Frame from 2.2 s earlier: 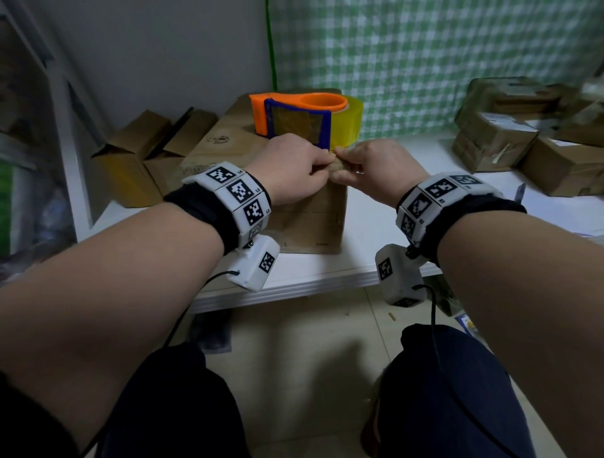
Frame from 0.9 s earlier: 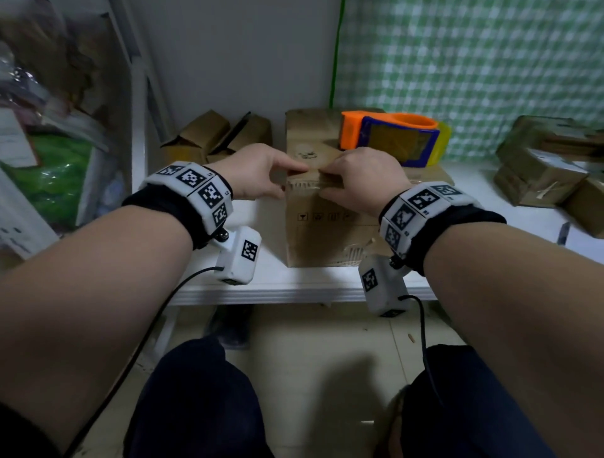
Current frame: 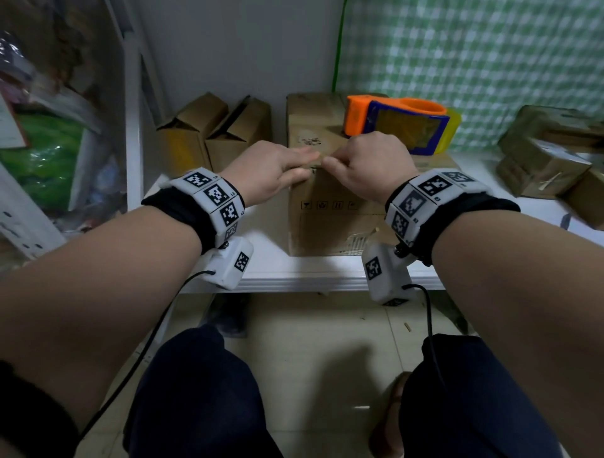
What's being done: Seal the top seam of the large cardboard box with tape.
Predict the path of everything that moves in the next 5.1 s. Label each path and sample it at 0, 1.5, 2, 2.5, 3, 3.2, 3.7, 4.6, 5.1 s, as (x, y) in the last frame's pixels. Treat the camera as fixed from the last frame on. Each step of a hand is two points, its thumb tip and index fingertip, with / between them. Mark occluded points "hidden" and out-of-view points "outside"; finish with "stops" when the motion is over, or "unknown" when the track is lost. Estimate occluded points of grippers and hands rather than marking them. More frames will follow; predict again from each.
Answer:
large cardboard box with red lettering: (349, 189) (351, 186) (362, 181) (364, 187) (378, 184) (374, 187) (383, 187) (382, 177) (383, 176)
left hand: (308, 172)/(318, 150) (327, 177)/(305, 158) (366, 161)/(313, 158) (362, 179)/(319, 153) (403, 166)/(359, 163) (398, 175)/(359, 157) (428, 168)/(371, 173) (452, 163)/(411, 159) (447, 189)/(411, 170)
right hand: (320, 153)/(335, 170) (338, 146)/(347, 162) (383, 139)/(394, 165) (385, 143)/(396, 168) (435, 140)/(432, 154) (435, 146)/(425, 156) (447, 146)/(424, 159) (477, 142)/(441, 158) (482, 145)/(441, 157)

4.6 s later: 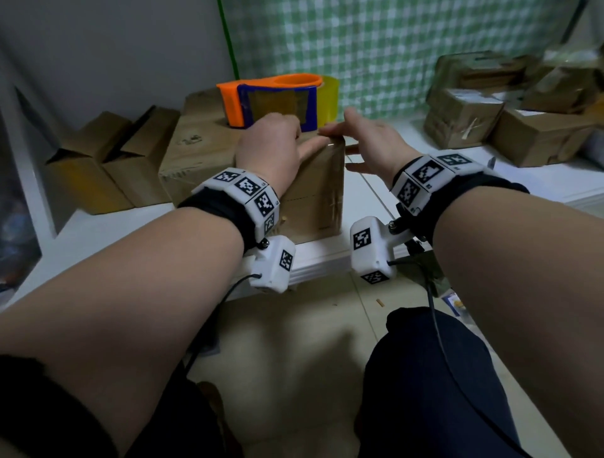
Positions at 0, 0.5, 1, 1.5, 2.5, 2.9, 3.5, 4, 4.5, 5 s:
large cardboard box with red lettering: (260, 165) (259, 163) (256, 166) (254, 163) (247, 173) (257, 169) (345, 145) (348, 144) (367, 123) (410, 112)
orange and blue tape dispenser: (278, 100) (278, 100) (278, 100) (278, 100) (268, 103) (283, 106) (331, 91) (288, 47) (259, 127) (274, 147)
left hand: (329, 134)/(295, 139) (334, 163)/(297, 150) (346, 141)/(302, 135) (336, 180)/(302, 139) (199, 183)/(203, 141) (200, 190)/(203, 138) (325, 117)/(324, 121) (292, 49)/(307, 66) (260, 112)/(259, 122) (272, 133)/(272, 141)
right hand: (346, 107)/(319, 131) (351, 108)/(321, 130) (355, 108)/(333, 113) (340, 115)/(324, 125) (282, 107)/(288, 64) (294, 121)/(310, 93) (339, 100)/(361, 77) (298, 69)/(319, 57) (325, 173)/(311, 127) (357, 145)/(350, 111)

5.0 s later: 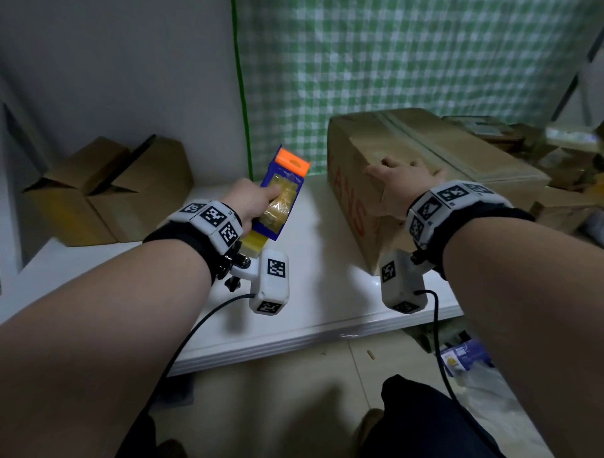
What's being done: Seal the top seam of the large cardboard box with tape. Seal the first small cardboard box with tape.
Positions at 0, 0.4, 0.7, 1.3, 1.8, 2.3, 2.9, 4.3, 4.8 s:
large cardboard box with red lettering: (420, 175) (422, 168) (431, 169) (411, 175) stops
orange and blue tape dispenser: (279, 198) (289, 196) (291, 188) (263, 189) (276, 218) (295, 226) hidden (306, 221) (306, 226)
small oblong cardboard box: (143, 187) (143, 187) (143, 187) (143, 187) (143, 175) (147, 177) (158, 226) (233, 273) (232, 279)
left hand: (281, 188)/(280, 197) (290, 187)/(290, 197) (288, 177)/(293, 188) (237, 183)/(241, 196) (149, 186)/(141, 182) (145, 192)/(148, 188) (118, 214)/(117, 209) (230, 281)/(230, 222) (246, 276)/(234, 224)
right hand: (368, 207)/(362, 172) (372, 200)/(366, 165) (352, 175)/(364, 178) (255, 203)/(267, 203) (277, 217)/(288, 221) (296, 224)/(307, 224) (241, 218)/(251, 204) (261, 226)/(267, 222) (298, 241)/(306, 227)

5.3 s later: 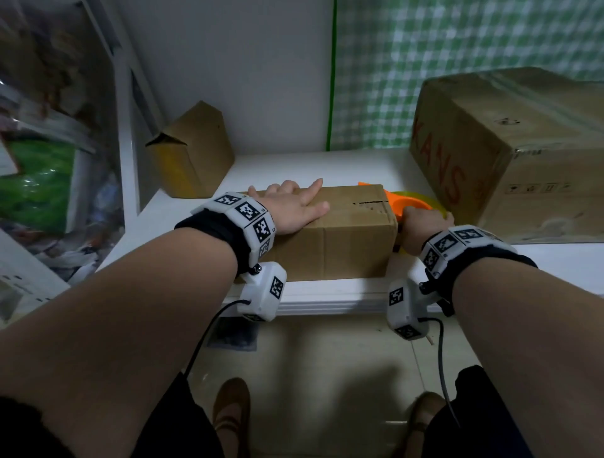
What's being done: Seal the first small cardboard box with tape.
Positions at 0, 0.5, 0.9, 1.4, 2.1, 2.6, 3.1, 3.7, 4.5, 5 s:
orange and blue tape dispenser: (406, 204) (383, 131) (334, 159) (331, 163) (332, 170) (328, 172) (346, 165) (341, 167) (345, 165) (347, 167)
small oblong cardboard box: (326, 232) (324, 233) (309, 238) (331, 243) (338, 253) (338, 247) (347, 239) (345, 240) (359, 237) (359, 237)
left hand: (326, 202)/(317, 181) (307, 199)/(318, 182) (275, 201)/(243, 176) (281, 207)/(267, 195) (285, 206)/(279, 218) (287, 206)/(279, 217) (294, 216)/(295, 227) (281, 210)/(284, 217) (281, 183)/(285, 185) (279, 185)/(285, 181)
right hand: (402, 231)/(406, 227) (395, 100)/(407, 128) (348, 97)/(350, 131) (331, 105)/(338, 135) (335, 105)/(344, 126) (294, 135)/(327, 109) (330, 115)/(348, 98) (330, 113)/(329, 104) (328, 113)/(341, 102) (335, 103)/(354, 118)

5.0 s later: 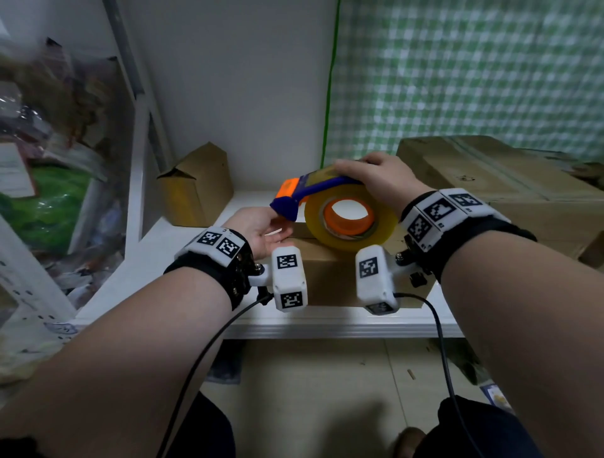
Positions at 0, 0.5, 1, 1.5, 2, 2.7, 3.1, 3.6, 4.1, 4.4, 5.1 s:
orange and blue tape dispenser: (342, 208) (348, 207) (350, 210) (358, 206) (359, 210) (375, 215) (381, 214) (380, 214) (375, 209) (363, 208) (340, 211)
left hand: (282, 219)/(287, 216) (266, 216)/(271, 209) (267, 220)/(272, 215) (273, 208)/(281, 204) (260, 203)/(262, 207) (297, 218)/(290, 212) (287, 226)/(289, 217) (291, 229)/(291, 221) (292, 229)/(287, 219) (292, 233)/(285, 219) (275, 226)/(276, 228)
right hand: (334, 159)/(346, 170) (329, 164)/(345, 186) (334, 166)/(351, 183) (341, 163)/(357, 184) (342, 167)/(358, 189) (360, 168)/(373, 188) (371, 164)/(376, 184) (376, 164)/(376, 186) (359, 162)/(374, 181) (343, 165)/(362, 181) (314, 173)/(346, 185)

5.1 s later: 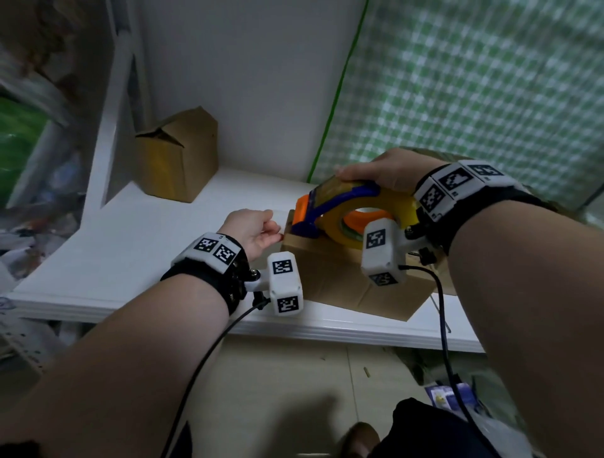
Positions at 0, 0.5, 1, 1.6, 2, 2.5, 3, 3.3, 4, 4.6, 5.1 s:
orange and blue tape dispenser: (351, 213) (337, 216) (329, 218) (329, 217) (328, 219) (329, 221) (326, 221) (341, 212) (357, 204) (361, 208) (411, 220)
small oblong cardboard box: (349, 272) (349, 272) (349, 272) (332, 267) (329, 266) (325, 270) (326, 273) (332, 272) (332, 268) (333, 272) (338, 269)
left hand: (273, 216)/(274, 219) (274, 230)/(271, 229) (281, 232)/(278, 241) (279, 202)/(307, 219) (278, 220)/(298, 237) (296, 244)/(304, 244) (318, 248)/(296, 209) (320, 248)/(312, 211) (310, 233)/(307, 210) (325, 240)/(297, 224) (321, 239)/(306, 211)
right hand: (334, 169)/(360, 187) (332, 165)/(345, 170) (325, 173)/(339, 179) (323, 175)/(339, 178) (321, 175)/(339, 178) (322, 175)/(340, 175) (324, 173)/(341, 177) (348, 160)/(353, 145) (355, 155)/(368, 176) (364, 162)/(362, 177) (403, 180)/(409, 208)

